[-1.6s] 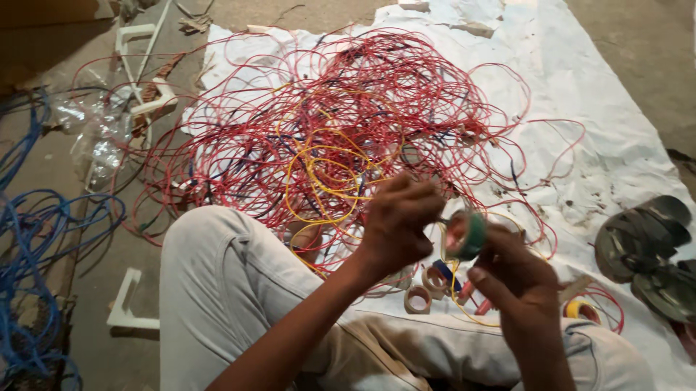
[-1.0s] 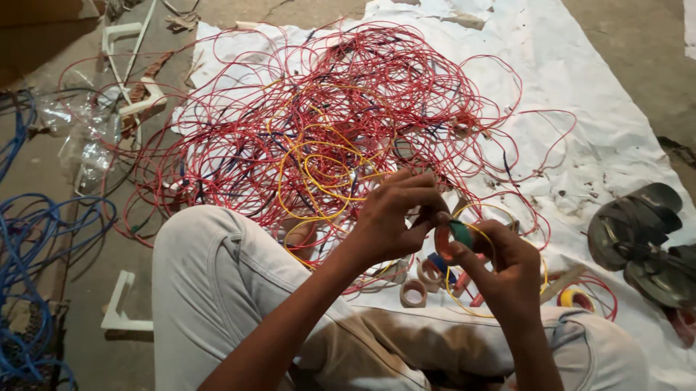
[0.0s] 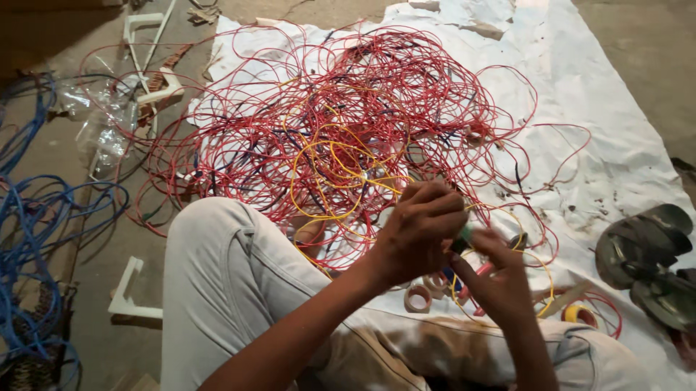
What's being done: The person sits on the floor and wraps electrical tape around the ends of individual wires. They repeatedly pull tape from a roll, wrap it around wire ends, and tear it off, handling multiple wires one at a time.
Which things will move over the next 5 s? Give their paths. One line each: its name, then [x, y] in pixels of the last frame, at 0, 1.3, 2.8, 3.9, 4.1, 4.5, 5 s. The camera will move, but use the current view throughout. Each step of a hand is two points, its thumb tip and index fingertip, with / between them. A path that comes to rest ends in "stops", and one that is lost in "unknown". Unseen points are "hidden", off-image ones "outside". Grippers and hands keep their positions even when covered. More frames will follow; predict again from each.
green electrical tape roll: [462, 237] [438, 207] [444, 266] [446, 264] [451, 213] [447, 209] [436, 250]
left hand: [455, 234]/[457, 225] [458, 218]/[446, 227] [455, 223]/[440, 221] [452, 232]/[449, 242] [453, 210]/[453, 233] [460, 201]/[446, 229] [447, 220]/[447, 232]
right hand: [447, 253]/[450, 235] [476, 239]/[475, 235] [465, 251]/[468, 246] [476, 247]/[470, 238] [478, 247]/[473, 235] [476, 247]/[471, 236] [479, 240]/[476, 228]

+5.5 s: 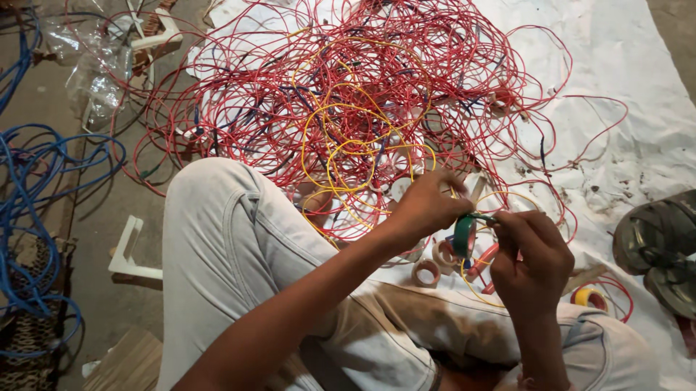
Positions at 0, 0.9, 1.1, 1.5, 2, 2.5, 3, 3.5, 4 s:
green electrical tape roll: [464, 236] [473, 214] [465, 222] [477, 230] [475, 225] [473, 218] [481, 231] [491, 218] [529, 199]
left hand: [481, 200]/[467, 197] [476, 198]/[473, 198] [470, 203]/[465, 199] [447, 195]/[448, 191] [467, 205]/[467, 195] [452, 190]/[447, 187] [468, 219]/[469, 211] [466, 203]/[467, 198] [471, 229]/[491, 215]
right hand: [508, 233]/[502, 214] [469, 221]/[481, 208] [479, 224]/[466, 227] [475, 246]/[488, 213] [459, 234]/[470, 226] [465, 224]/[463, 211] [464, 239]/[470, 231] [479, 216]/[510, 214] [517, 254]/[535, 214]

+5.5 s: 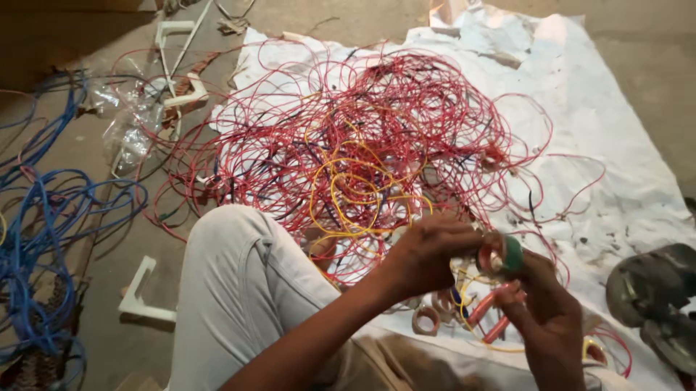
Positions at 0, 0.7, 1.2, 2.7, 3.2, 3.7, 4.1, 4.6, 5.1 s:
green electrical tape roll: [499, 255] [460, 277] [488, 287] [480, 243] [464, 250] [478, 294] [464, 312] [496, 261] [456, 232]
long yellow wire: [355, 198] [359, 200] [359, 200] [362, 200] [366, 201] [366, 202] [365, 202] [365, 202] [369, 197]
left hand: [463, 261]/[476, 247] [470, 249]/[462, 249] [467, 252]/[465, 249] [499, 276]/[494, 281] [477, 244]/[464, 268] [475, 268]/[473, 258] [486, 288]/[464, 292] [495, 306]/[495, 244] [477, 244]/[454, 253]
right hand: [498, 294]/[506, 264] [479, 278]/[478, 277] [494, 284]/[490, 275] [496, 271]/[496, 264] [491, 282]/[496, 278] [500, 292]/[491, 263] [492, 284]/[489, 276] [504, 278]/[499, 265] [482, 274]/[483, 269]

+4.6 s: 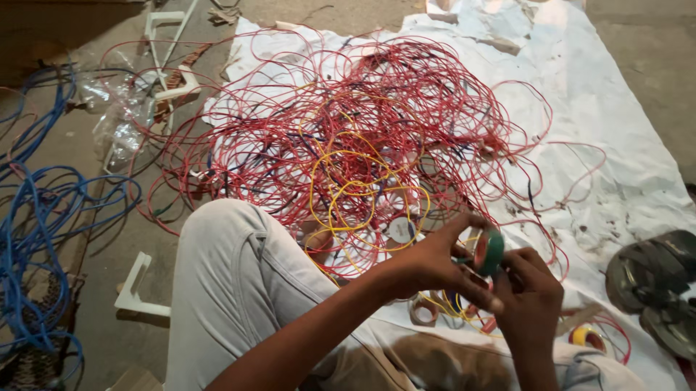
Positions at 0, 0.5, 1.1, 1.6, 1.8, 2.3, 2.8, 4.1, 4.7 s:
green electrical tape roll: [488, 251] [448, 223] [422, 224] [456, 292] [472, 270] [452, 224] [462, 274] [487, 278] [450, 241]
left hand: [488, 297]/[487, 234] [469, 234]/[447, 244] [449, 250]/[438, 225] [479, 276]/[468, 252] [466, 307]/[476, 254] [470, 226]/[455, 243] [474, 234]/[466, 244] [483, 307]/[488, 249] [456, 258]/[460, 239]
right hand: [498, 268]/[492, 255] [475, 264]/[476, 259] [460, 278]/[461, 276] [474, 266]/[472, 271] [486, 266]/[486, 262] [493, 263]/[491, 255] [482, 270]/[475, 247] [501, 267]/[498, 259] [491, 277]/[481, 264]

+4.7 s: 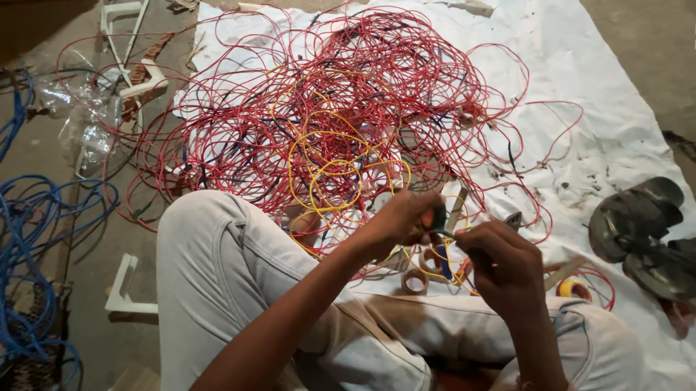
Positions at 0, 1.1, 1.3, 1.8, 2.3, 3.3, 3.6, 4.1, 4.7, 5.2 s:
green electrical tape roll: [434, 217] [455, 243] [440, 249] [418, 247] [450, 253] [497, 245] [503, 247] [502, 250] [495, 245] [487, 240]
long yellow wire: [335, 174] [334, 170] [330, 169] [335, 166] [340, 160] [348, 162] [344, 169] [337, 152] [331, 163] [333, 161]
left hand: [440, 233]/[444, 214] [447, 218]/[440, 203] [434, 191]/[417, 206] [417, 193]/[413, 193] [429, 179]/[416, 176] [478, 220]/[499, 200] [431, 192]/[424, 195] [279, 125]/[285, 119] [411, 202]/[410, 203] [382, 195]/[394, 187]
right hand: [475, 249]/[464, 237] [469, 219]/[444, 226] [444, 241]/[437, 230] [419, 234]/[404, 248] [455, 218]/[429, 220] [512, 218]/[500, 216] [524, 214]/[512, 217] [528, 209]/[515, 210] [506, 214]/[489, 210] [502, 212]/[481, 208]

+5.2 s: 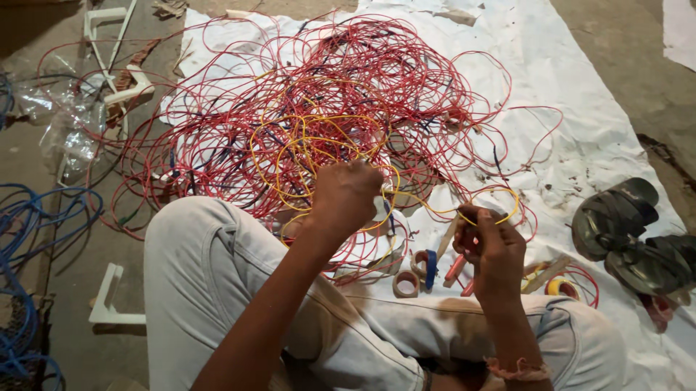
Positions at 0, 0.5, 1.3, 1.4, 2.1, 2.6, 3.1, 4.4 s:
left hand: [367, 198]/[378, 190] [460, 232]/[460, 215] [446, 213]/[447, 211] [448, 216]/[450, 215] [442, 228]/[435, 232] [444, 223]/[449, 213] [431, 219]/[426, 208] [443, 202]/[448, 189]
right hand: [483, 211]/[463, 208] [479, 214]/[481, 209] [452, 223]/[456, 218] [454, 224]/[459, 220] [452, 224]/[453, 216] [456, 220]/[453, 227] [456, 226]/[456, 210] [450, 223]/[446, 228]

